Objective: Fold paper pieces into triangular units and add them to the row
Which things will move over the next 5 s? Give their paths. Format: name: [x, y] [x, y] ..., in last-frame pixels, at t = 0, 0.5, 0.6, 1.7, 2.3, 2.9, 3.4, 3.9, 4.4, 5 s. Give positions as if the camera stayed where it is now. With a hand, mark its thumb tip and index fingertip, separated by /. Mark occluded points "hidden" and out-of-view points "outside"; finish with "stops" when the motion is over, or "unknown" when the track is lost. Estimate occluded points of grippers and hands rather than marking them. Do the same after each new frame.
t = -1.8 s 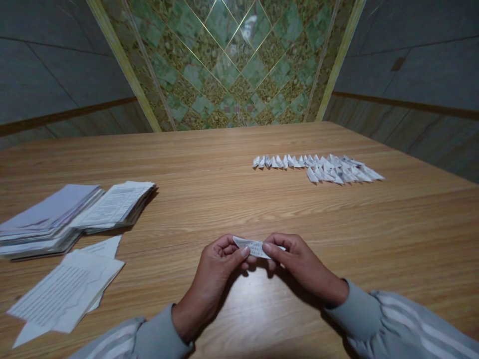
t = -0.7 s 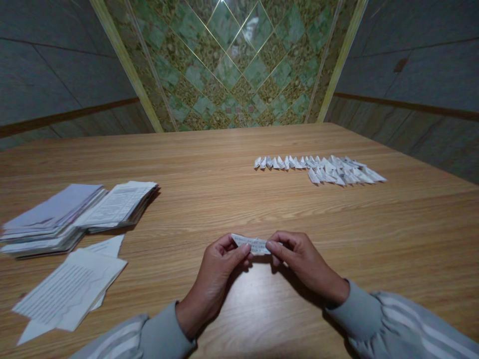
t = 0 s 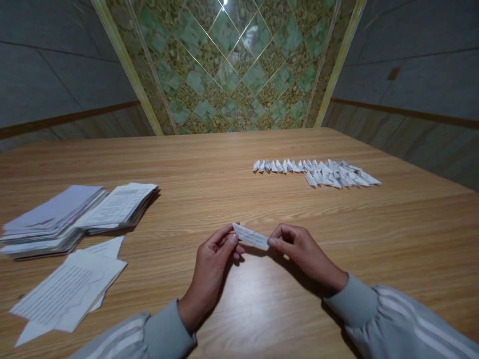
folded paper boat: [251, 237] [302, 185] [306, 182] stops
small printed paper sheet: [120, 205] [120, 205] [120, 205] [120, 205] [120, 205] [132, 195] [125, 199] [124, 201] [240, 242] [255, 250]
left hand: [242, 235]/[240, 228] [245, 244]/[247, 234] [245, 244]/[247, 235] [244, 244]/[249, 238] [244, 243]/[248, 237] [144, 200]/[136, 195] [124, 212]/[120, 216] [114, 205]/[113, 206] [239, 273]/[246, 281] [245, 272]/[248, 253]
right hand: [267, 239]/[274, 248] [310, 190]/[312, 195] [311, 187]/[314, 192] [313, 183]/[314, 189] [317, 180]/[315, 189] [286, 227]/[295, 246] [282, 230]/[290, 246] [282, 230]/[290, 247] [267, 263]/[254, 244] [273, 261]/[277, 266]

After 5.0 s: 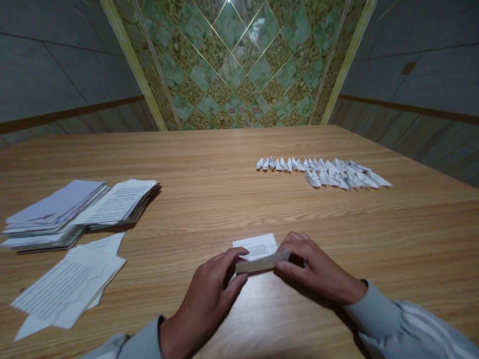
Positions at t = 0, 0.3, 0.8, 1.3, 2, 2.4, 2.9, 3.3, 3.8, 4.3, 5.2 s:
left hand: [245, 274]/[249, 254] [242, 278]/[254, 246] [245, 283]/[260, 264] [246, 285]/[258, 264] [245, 284]/[257, 265] [244, 285]/[260, 264] [244, 283]/[263, 260] [245, 283]/[262, 261] [247, 285]/[263, 261] [235, 307]/[250, 268] [249, 259]/[256, 261]
right hand: [275, 264]/[279, 269] [272, 253]/[267, 230] [271, 251]/[269, 224] [269, 247]/[267, 223] [268, 242]/[265, 223] [269, 240]/[265, 236] [273, 239]/[270, 244] [275, 238]/[270, 245] [266, 262]/[264, 260] [277, 270]/[278, 269] [271, 276]/[264, 258]

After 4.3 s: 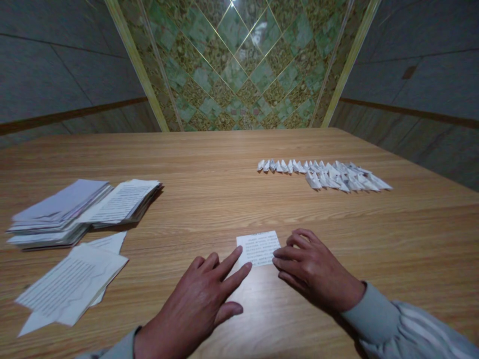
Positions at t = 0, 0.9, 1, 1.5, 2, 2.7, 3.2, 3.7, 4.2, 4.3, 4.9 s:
small printed paper sheet: [259, 249] [264, 252] [268, 261] [262, 261] [261, 257] [262, 255] [261, 257] [261, 257] [261, 257] [262, 257] [257, 256]
left hand: [235, 307]/[250, 269] [250, 260]/[257, 261] [253, 264]/[260, 267] [251, 303]/[262, 284] [247, 300]/[260, 281] [256, 315]/[264, 269] [256, 332]/[265, 277] [253, 327]/[265, 277] [251, 327]/[261, 277] stops
right hand: [277, 271]/[278, 270] [272, 277]/[265, 259] [279, 265]/[272, 267] [275, 267]/[275, 268] [268, 254]/[275, 254] [265, 254]/[273, 252] [267, 251]/[273, 248] [269, 283]/[266, 278] [279, 270]/[282, 278] [280, 268]/[282, 275] [274, 270]/[273, 272]

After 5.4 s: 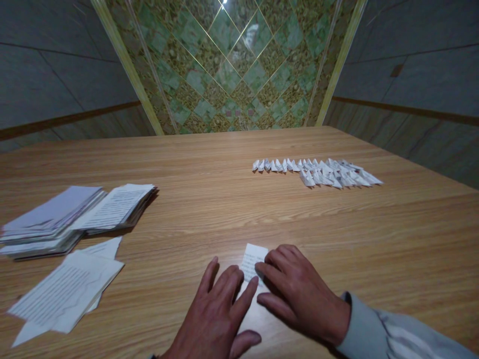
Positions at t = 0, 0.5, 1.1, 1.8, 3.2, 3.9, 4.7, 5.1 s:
small printed paper sheet: [254, 263] [254, 262] [257, 254] [259, 261] [257, 254] [259, 251] [256, 263] [256, 262]
left hand: [257, 331]/[261, 283] [235, 302]/[241, 278] [240, 268]/[249, 265] [257, 274]/[258, 277] [249, 266]/[241, 269] [262, 281]/[261, 277] [258, 298]/[259, 281] [263, 335]/[266, 284]
right hand: [257, 294]/[259, 278] [261, 281]/[264, 277] [265, 262]/[266, 267] [275, 254]/[270, 245] [264, 268]/[268, 270] [265, 268]/[268, 267] [270, 275]/[267, 276] [270, 266]/[272, 267]

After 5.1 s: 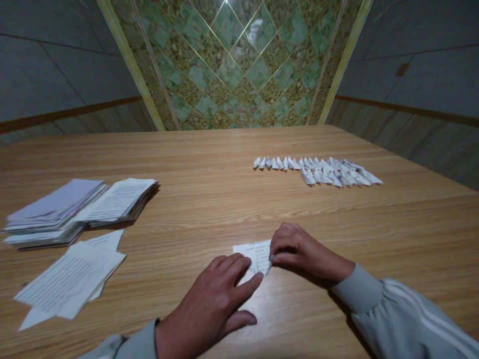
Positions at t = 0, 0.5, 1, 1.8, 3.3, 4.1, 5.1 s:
small printed paper sheet: [255, 257] [254, 259] [252, 258] [256, 256] [254, 258] [256, 259] [252, 271]
left hand: [260, 327]/[264, 278] [255, 319]/[263, 278] [264, 327]/[268, 272] [265, 325]/[267, 272] [261, 325]/[267, 275] [261, 324]/[269, 276] [249, 278]/[244, 264]
right hand: [269, 262]/[271, 263] [261, 255]/[266, 252] [258, 254]/[265, 251] [270, 246]/[273, 231] [264, 250]/[259, 243] [266, 259]/[267, 244] [262, 273]/[256, 255]

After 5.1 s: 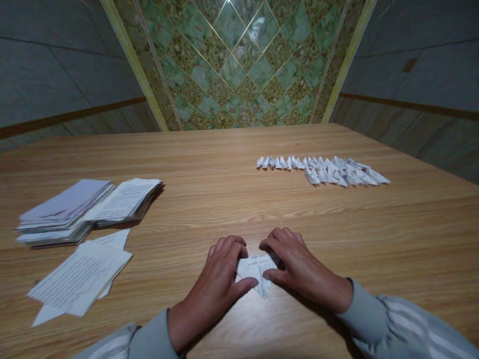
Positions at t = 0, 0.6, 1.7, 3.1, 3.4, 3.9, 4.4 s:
small printed paper sheet: [257, 271] [259, 270] [251, 257] [254, 266] stops
left hand: [254, 278]/[249, 264] [250, 267]/[254, 261] [243, 246]/[241, 242] [254, 285]/[252, 287] [250, 280]/[252, 286] [256, 292]/[252, 282] [253, 289]/[252, 282]
right hand: [267, 274]/[261, 255] [266, 263]/[267, 261] [270, 248]/[262, 237] [258, 275]/[262, 279] stops

